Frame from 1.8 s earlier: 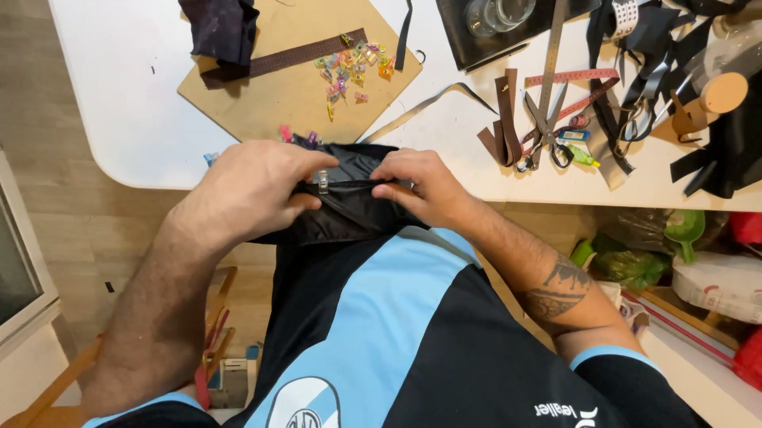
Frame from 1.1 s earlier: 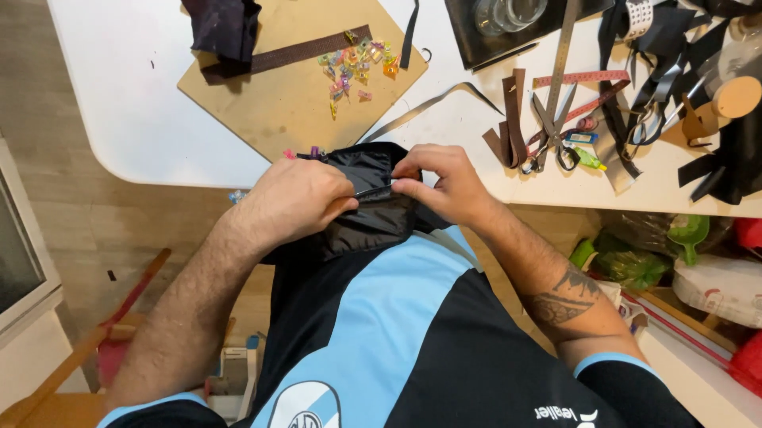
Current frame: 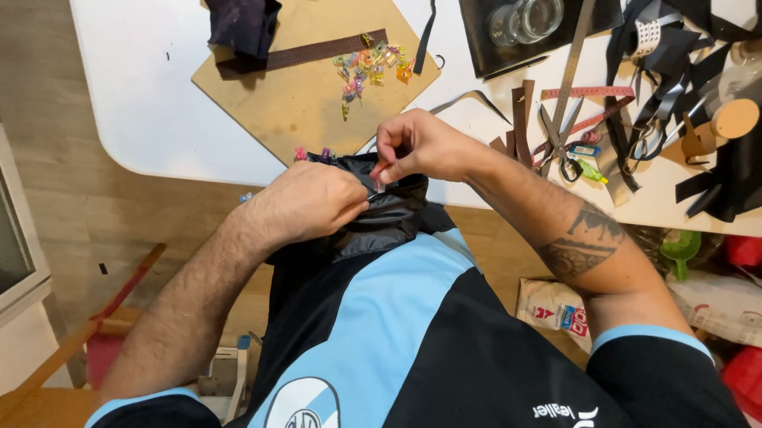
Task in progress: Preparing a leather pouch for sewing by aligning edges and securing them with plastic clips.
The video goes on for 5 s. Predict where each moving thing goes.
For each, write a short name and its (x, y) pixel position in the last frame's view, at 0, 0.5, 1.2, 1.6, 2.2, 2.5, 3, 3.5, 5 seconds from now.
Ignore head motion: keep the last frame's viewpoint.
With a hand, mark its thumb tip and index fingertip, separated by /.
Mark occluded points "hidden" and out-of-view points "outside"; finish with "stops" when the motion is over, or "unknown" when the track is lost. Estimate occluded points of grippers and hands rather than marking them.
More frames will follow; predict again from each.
black leather pouch: (371, 214) (378, 222) (373, 209) (348, 179) (322, 151) (340, 213) (384, 203) (392, 185) (409, 179)
clear pink plastic clip: (379, 183) (383, 203) hidden hidden hidden hidden hidden hidden hidden
left hand: (363, 204)/(341, 209) (370, 205)/(344, 212) (355, 222)/(344, 218) (271, 275)/(253, 269) (259, 157)/(257, 125) (282, 184)/(280, 151) (366, 216)/(372, 190) (377, 190)/(371, 188) (387, 187)/(379, 188)
right hand: (379, 188)/(384, 168) (382, 204)/(384, 186) (432, 159)/(422, 140) (414, 104)/(407, 97) (428, 154)/(421, 135) (400, 224)/(403, 208) (414, 211)/(421, 198) (414, 209)/(427, 201) (416, 79)/(413, 77)

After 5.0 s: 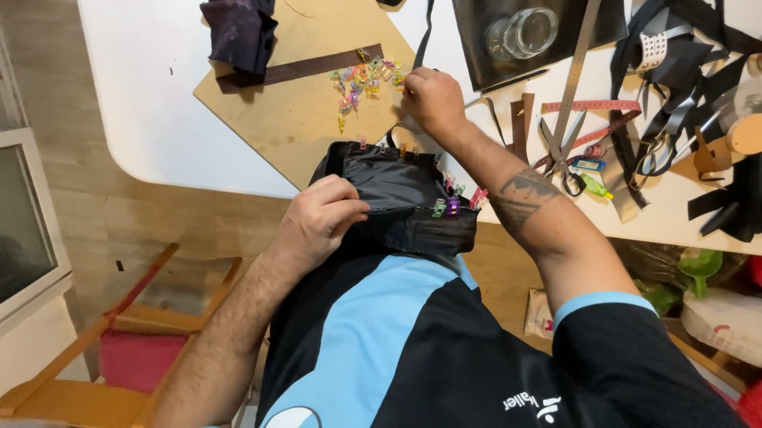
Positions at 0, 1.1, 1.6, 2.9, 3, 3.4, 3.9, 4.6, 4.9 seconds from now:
black leather pouch: (393, 200) (397, 206) (396, 197) (406, 210) (406, 208) (404, 200) (413, 220) (389, 222) (388, 236)
orange plastic clip: (405, 88) (402, 211) (401, 201) (419, 214) (417, 212) (416, 202) hidden hidden hidden
pink plastic clip: hidden hidden (413, 76) (400, 214) (399, 212) (397, 203) hidden hidden hidden
yellow-green plastic clip: hidden hidden hidden hidden hidden (410, 86) (397, 205) hidden hidden
left hand: (370, 208)/(363, 208) (376, 209)/(370, 211) (374, 198)/(367, 201) (382, 217)/(374, 214) (380, 215)/(373, 212) (378, 206)/(372, 203) (393, 209)/(382, 194) (380, 229)/(375, 205) (380, 236)/(373, 231)
right hand: (414, 94)/(411, 93) (416, 101)/(414, 84) (414, 73)/(409, 71) (413, 101)/(404, 90) (398, 87)/(387, 83) (411, 87)/(413, 82) (402, 194)/(409, 189) (416, 226)/(422, 221) (413, 219)/(415, 218)

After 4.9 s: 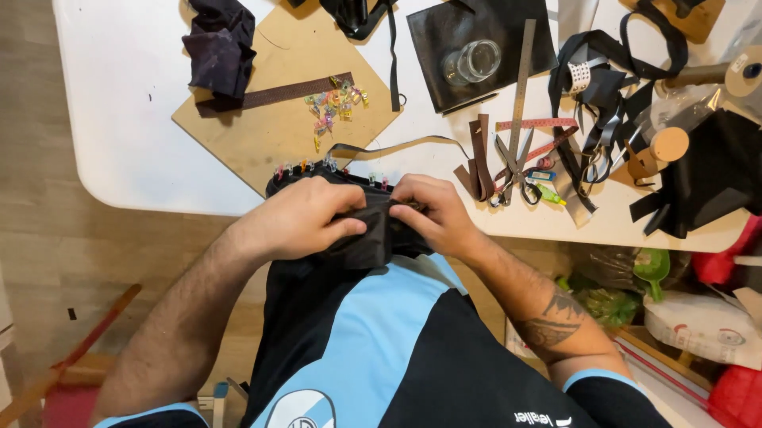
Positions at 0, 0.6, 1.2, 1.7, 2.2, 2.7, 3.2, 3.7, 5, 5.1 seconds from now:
black leather pouch: (367, 224) (381, 213) (388, 194) (379, 195) (363, 191) (367, 195) (360, 182) (338, 183) (360, 185) (363, 185)
left hand: (359, 224)/(353, 221) (394, 198)/(384, 195) (402, 179)/(393, 177) (398, 183)/(389, 176) (328, 221)/(316, 215) (335, 254)/(323, 233) (321, 183)/(293, 153) (326, 193)/(300, 152) (301, 166)/(301, 156) (301, 166)/(301, 155)
right hand: (389, 206)/(390, 207) (406, 186)/(399, 185) (418, 184)/(425, 176) (423, 177)/(423, 172) (419, 175)/(423, 170) (426, 176)/(430, 172) (426, 182)/(426, 173) (319, 170)/(313, 164) (427, 191)/(445, 167) (433, 194)/(448, 170)

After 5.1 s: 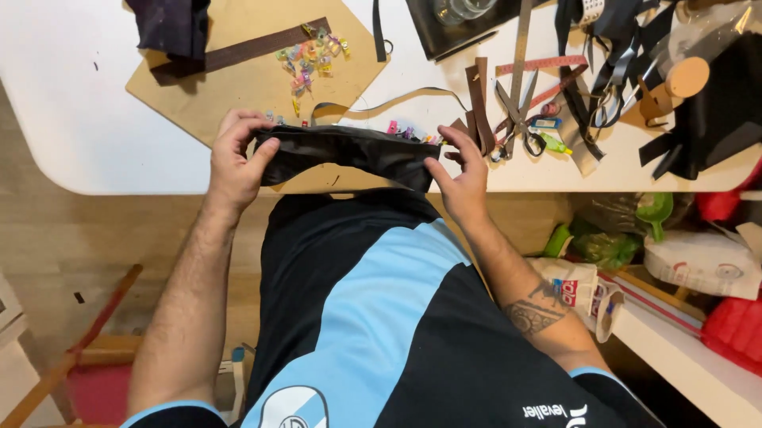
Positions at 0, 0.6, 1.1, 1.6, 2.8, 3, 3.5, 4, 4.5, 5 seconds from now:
black leather pouch: (348, 155) (351, 151) (350, 150) (350, 149) (366, 145) (361, 145) (357, 140) (363, 137) (359, 144) (351, 147)
yellow plastic clip: hidden (345, 49) (345, 49) (345, 49) (345, 49) (345, 49) (345, 49) (349, 40) (341, 108) hidden
left hand: (275, 138)/(274, 126) (274, 135)/(273, 125) (276, 132)/(271, 123) (272, 126)/(272, 122) (331, 120)/(332, 123) (328, 117)/(331, 124) (325, 119)/(319, 124) (326, 120)/(320, 119) (326, 121)/(319, 125) (325, 122)/(316, 125)
right hand: (426, 158)/(442, 129) (422, 142)/(435, 143) (429, 137)/(434, 136) (428, 130)/(434, 130) (427, 128)/(428, 128) (387, 130)/(392, 119) (367, 62)/(369, 62) (366, 45)/(365, 42) (360, 105)/(355, 101) (350, 133)/(336, 98)

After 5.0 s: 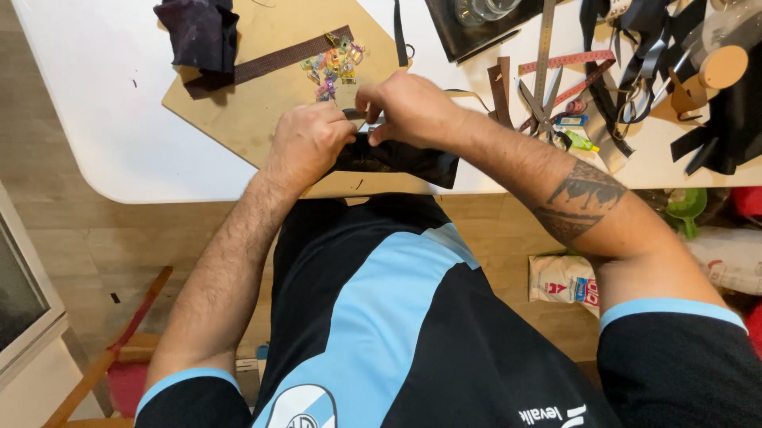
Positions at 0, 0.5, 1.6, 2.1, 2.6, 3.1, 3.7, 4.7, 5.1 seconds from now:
black leather pouch: (379, 158) (389, 148) (358, 156) (356, 154) (344, 157) (360, 155) (359, 156) (349, 159) (346, 151)
yellow plastic clip: hidden hidden (374, 130) (373, 130) (373, 131) (372, 131) (367, 132) (360, 123) (357, 119)
purple plastic clip: hidden hidden (465, 138) (460, 143) hidden hidden (441, 138) (434, 129) (431, 125)
left hand: (354, 134)/(345, 137) (370, 145)/(377, 115) (442, 146)/(433, 145) (428, 161)/(435, 130) (315, 134)/(311, 126) (312, 144)/(301, 131) (301, 132)/(297, 133) (294, 129)/(293, 134) (293, 134)/(281, 115)
right hand: (377, 144)/(363, 110) (359, 57)/(368, 51) (469, 134)/(471, 128) (459, 147)/(460, 137) (343, 139)/(349, 128) (361, 55)/(358, 58) (374, 58)/(372, 59) (347, 122)/(329, 125) (355, 50)/(354, 44)

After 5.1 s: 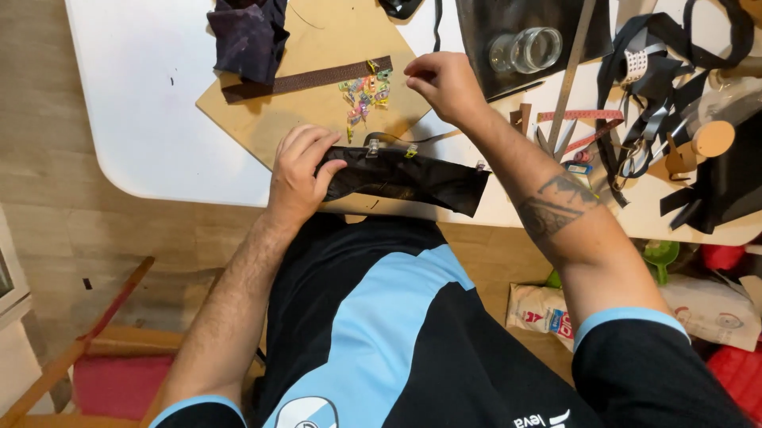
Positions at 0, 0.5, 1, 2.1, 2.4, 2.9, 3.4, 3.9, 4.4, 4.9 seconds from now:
black leather pouch: (395, 178) (388, 180) (392, 183) (421, 176) (426, 184) (429, 184) (433, 183) (413, 183) (416, 184) (412, 193)
purple plastic clip: (481, 166) hidden hidden (486, 169) (485, 170) (483, 168) (484, 169) (479, 167) (479, 168) (480, 183)
pale green plastic clip: hidden (386, 70) (349, 122) (348, 147) (348, 153) (353, 154) (351, 155) (339, 149) (340, 149) hidden
clear plastic clip: hidden hidden hidden hidden hidden hidden hidden (479, 134) (472, 160) (459, 177)
left hand: (346, 156)/(338, 137) (328, 162)/(326, 147) (338, 157)/(333, 159) (412, 166)/(427, 140) (443, 165)/(435, 172) (438, 168)/(442, 159) (442, 167)/(440, 166) (438, 164)/(433, 161) (438, 166)/(431, 162) (392, 168)/(382, 131)
right hand: (407, 81)/(406, 75) (390, 75)/(392, 70) (355, 147)/(359, 136) (470, 175)/(476, 165) (481, 146)/(482, 131) (394, 91)/(399, 85) (394, 86)/(401, 92) (481, 134)/(475, 124) (473, 163)/(469, 152) (436, 162)/(439, 150)

